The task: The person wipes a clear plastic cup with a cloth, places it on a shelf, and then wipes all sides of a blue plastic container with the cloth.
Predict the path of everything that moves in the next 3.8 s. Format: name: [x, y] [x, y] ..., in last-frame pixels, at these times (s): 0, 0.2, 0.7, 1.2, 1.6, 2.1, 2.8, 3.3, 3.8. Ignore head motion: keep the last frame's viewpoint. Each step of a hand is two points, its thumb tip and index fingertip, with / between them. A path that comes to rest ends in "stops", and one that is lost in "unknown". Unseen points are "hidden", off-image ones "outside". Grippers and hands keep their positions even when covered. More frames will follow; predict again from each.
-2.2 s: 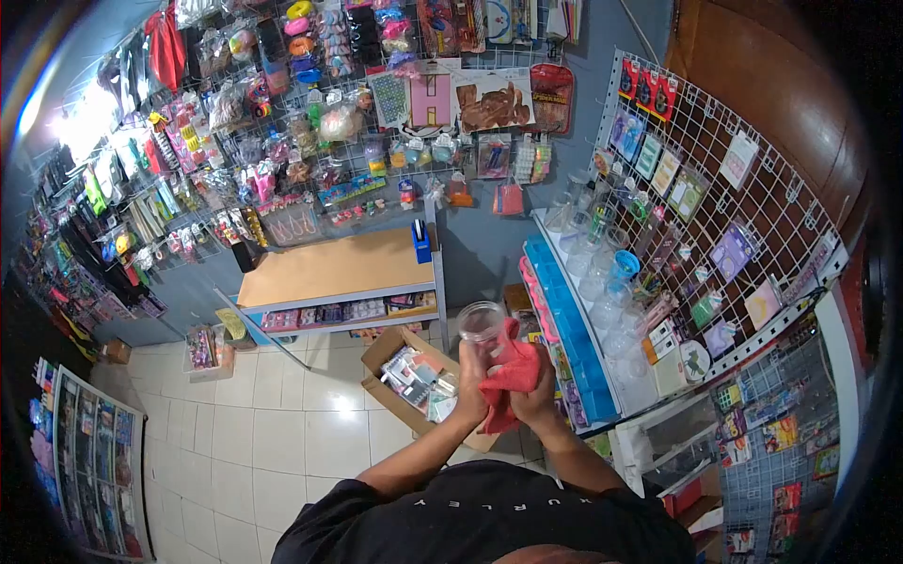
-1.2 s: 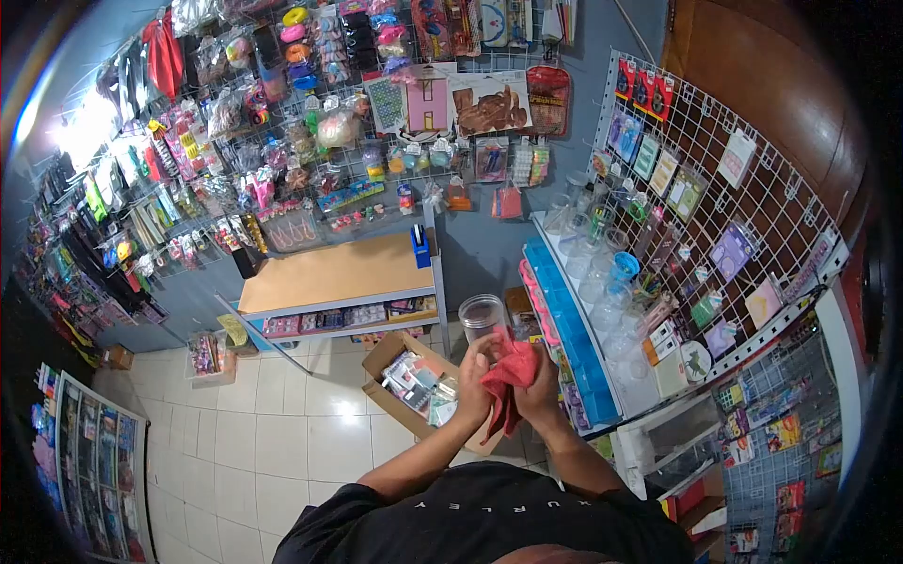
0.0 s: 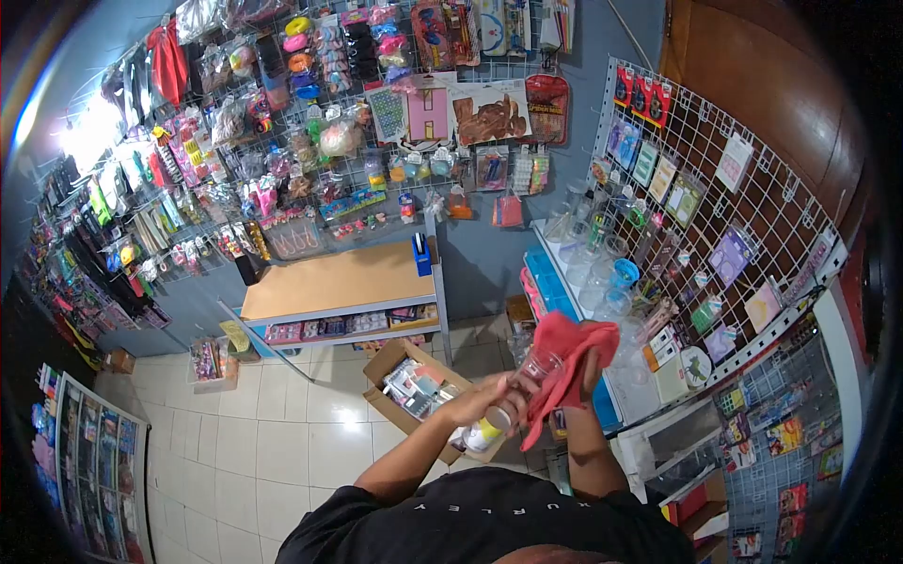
clear plastic cup: [518, 395] [502, 359] [504, 378] [506, 396] [483, 366] [413, 348] [504, 373] [572, 376] [654, 324]
red cloth: [567, 360] [577, 351] [533, 370] [545, 370] [505, 363] [442, 387] [536, 416] [629, 427] [652, 435]
left hand: [502, 374]/[533, 388] [498, 365]/[501, 359] [518, 400]/[507, 365] [507, 408]/[503, 373] [480, 379]/[474, 347] [396, 364]/[410, 334] [512, 395]/[520, 353] [602, 382]/[584, 360] [668, 338]/[666, 312]
right hand: [567, 354]/[567, 345] [560, 361]/[560, 348] [541, 350]/[546, 339] [563, 340]/[556, 334] [500, 374]/[508, 342] [431, 390]/[441, 352] [529, 403]/[533, 381] [636, 417]/[628, 409] [655, 429]/[652, 418]

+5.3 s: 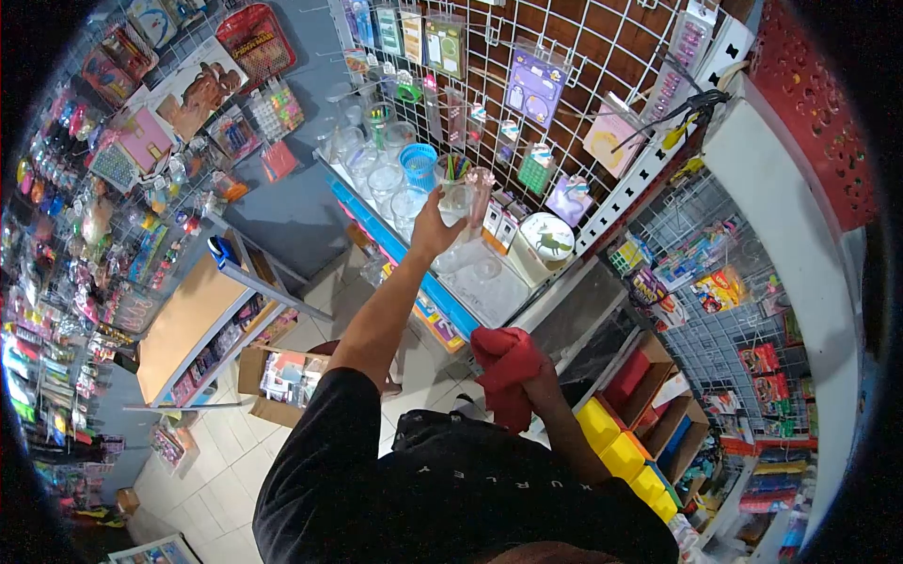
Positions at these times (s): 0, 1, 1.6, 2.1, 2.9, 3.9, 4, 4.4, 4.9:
clear plastic cup: [456, 211] [437, 239] stops
red cloth: [508, 369] [507, 389] [507, 405] [461, 394] [345, 364] [341, 348] [337, 341] [326, 358] [340, 316]
blue plastic container: hidden hidden hidden [431, 374] [296, 377] [270, 393] [264, 392] [291, 394] [280, 399]
left hand: [465, 221]/[438, 187] [462, 323]/[453, 328] [474, 324]/[472, 327] [425, 380]/[430, 385] [323, 429]/[289, 387] [252, 397]/[253, 391] [247, 396]/[246, 389] [270, 396]/[260, 383] [256, 398]/[248, 383]
right hand: [506, 359]/[506, 341] [508, 379]/[511, 359] [507, 400]/[513, 382] [490, 387]/[472, 368] [337, 372]/[355, 332] [361, 347]/[349, 323] [360, 349]/[347, 318] [318, 373]/[313, 339] [357, 328]/[349, 304]

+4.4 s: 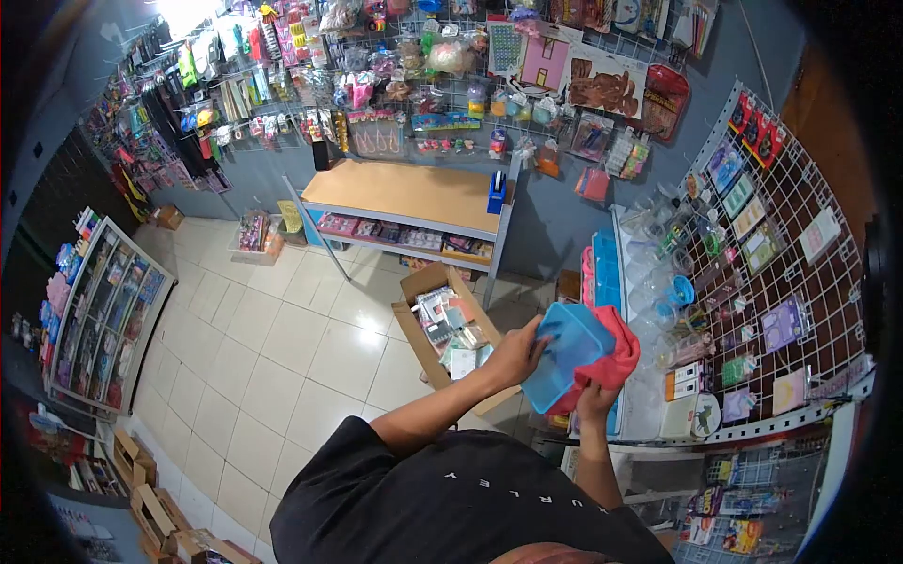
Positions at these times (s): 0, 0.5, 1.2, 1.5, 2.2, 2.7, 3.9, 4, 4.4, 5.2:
red cloth: [610, 360] [617, 343] [578, 361] [608, 357] [588, 370] [587, 358] [577, 374] [580, 377] [612, 374] [605, 377]
blue plastic container: [566, 355] [546, 348] [536, 393] [509, 324] [559, 331] [551, 325] [565, 337] [563, 334] [566, 342] [577, 351]
left hand: [549, 340]/[546, 324] [530, 328]/[532, 312] [533, 362]/[552, 351] [511, 310]/[512, 302] [549, 330]/[546, 315] [557, 358]/[568, 357] [552, 342]/[568, 363] [553, 351]/[560, 371] [563, 362]/[567, 371] [562, 412]/[568, 403]
right hand: [594, 362]/[612, 341] [623, 360]/[627, 342] [582, 355]/[588, 339] [630, 356]/[626, 336] [595, 363]/[598, 340] [572, 363]/[586, 344] [575, 378]/[595, 352] [581, 378]/[598, 355] [637, 366]/[629, 351] [603, 366]/[611, 354]

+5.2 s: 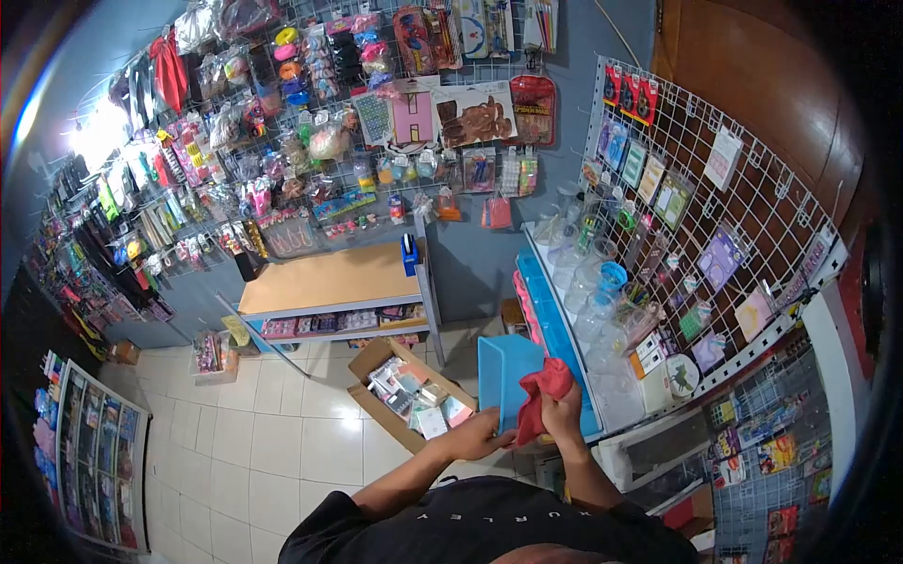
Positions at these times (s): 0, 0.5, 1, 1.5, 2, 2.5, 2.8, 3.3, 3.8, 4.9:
red cloth: [545, 391] [504, 397] [534, 386] [509, 395] [515, 400] [490, 406] [486, 416] [505, 410] [480, 405] [485, 418]
blue plastic container: [508, 378] [469, 371] [505, 412] [487, 416] [474, 402] [455, 401] [481, 376] [472, 383] [461, 380] [465, 388]
left hand: [514, 436]/[518, 426] [463, 384]/[477, 391] [497, 418]/[506, 414] [499, 422]/[499, 388] [498, 448]/[503, 435] [488, 444]/[504, 401] [433, 373]/[497, 388] [475, 385]/[503, 385] [437, 363]/[476, 364] [457, 390]/[483, 388]
right hand: [539, 382]/[542, 368] [495, 417]/[507, 366] [527, 378]/[524, 358] [509, 407]/[513, 374] [507, 398]/[502, 375] [488, 408]/[493, 379] [483, 436]/[490, 405] [502, 412]/[507, 377] [479, 433]/[476, 385] [481, 421]/[479, 385]

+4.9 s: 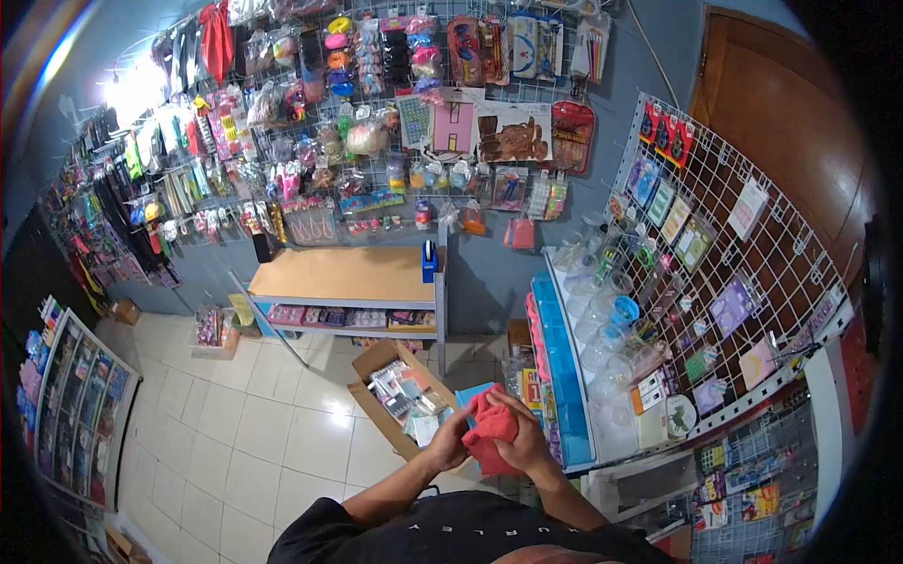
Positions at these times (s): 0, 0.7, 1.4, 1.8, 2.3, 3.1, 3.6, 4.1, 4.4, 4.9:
red cloth: [491, 433] [496, 435] [480, 427] [490, 422] [532, 418] [582, 366] [480, 429] [487, 407] stops
blue plastic container: [474, 400] [473, 412] [465, 395] [467, 387] [495, 414] [479, 398] [470, 378] [471, 394] [474, 393] [468, 379]
left hand: [466, 402]/[492, 404] [470, 401]/[496, 397] [459, 390]/[482, 390] [448, 389]/[471, 398] [475, 416]/[487, 429] [475, 410]/[481, 395] [454, 374]/[479, 379] [466, 387]/[496, 390] [470, 389]/[501, 397] [447, 369]/[476, 374]
right hand: [487, 435]/[491, 400] [489, 427]/[492, 390] [486, 437]/[485, 393] [503, 396]/[496, 384] [527, 382]/[513, 378] [575, 370]/[597, 334] [475, 463]/[472, 417] [485, 431]/[484, 398] [495, 433]/[486, 400] [487, 438]/[479, 412]

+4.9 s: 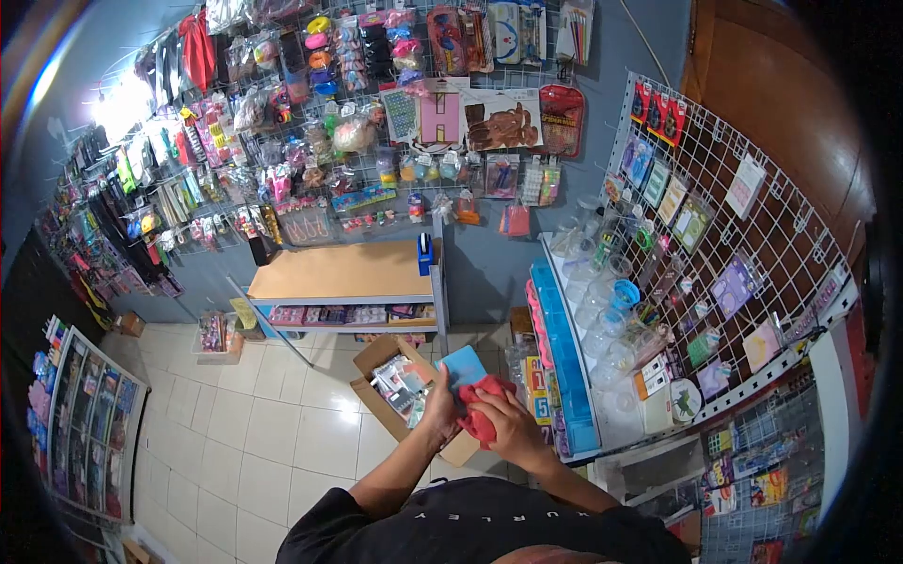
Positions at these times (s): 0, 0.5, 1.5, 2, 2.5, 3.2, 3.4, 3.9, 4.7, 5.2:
red cloth: [484, 406] [506, 391] [537, 383] [545, 384] [489, 389] [510, 407] [555, 402] [517, 407] [489, 414] [486, 418]
blue plastic container: [464, 372] [489, 356] [490, 359] [471, 371] [458, 356] [479, 372] [492, 378] [489, 404] [481, 377] [469, 396]
left hand: [443, 363]/[473, 366] [491, 362]/[488, 361] [438, 360]/[489, 348] [456, 355]/[475, 357] [426, 342]/[466, 340] [465, 368]/[484, 367] [469, 381]/[485, 378] [444, 375]/[507, 387] [461, 379]/[500, 381] [462, 395]/[496, 390]
right hand: [485, 432]/[475, 406] [499, 404]/[514, 355] [519, 407]/[532, 338] [534, 404]/[545, 351] [482, 420]/[471, 384] [501, 430]/[500, 399] [579, 385]/[568, 374] [505, 442]/[504, 396] [487, 441]/[483, 394] [488, 427]/[483, 389]

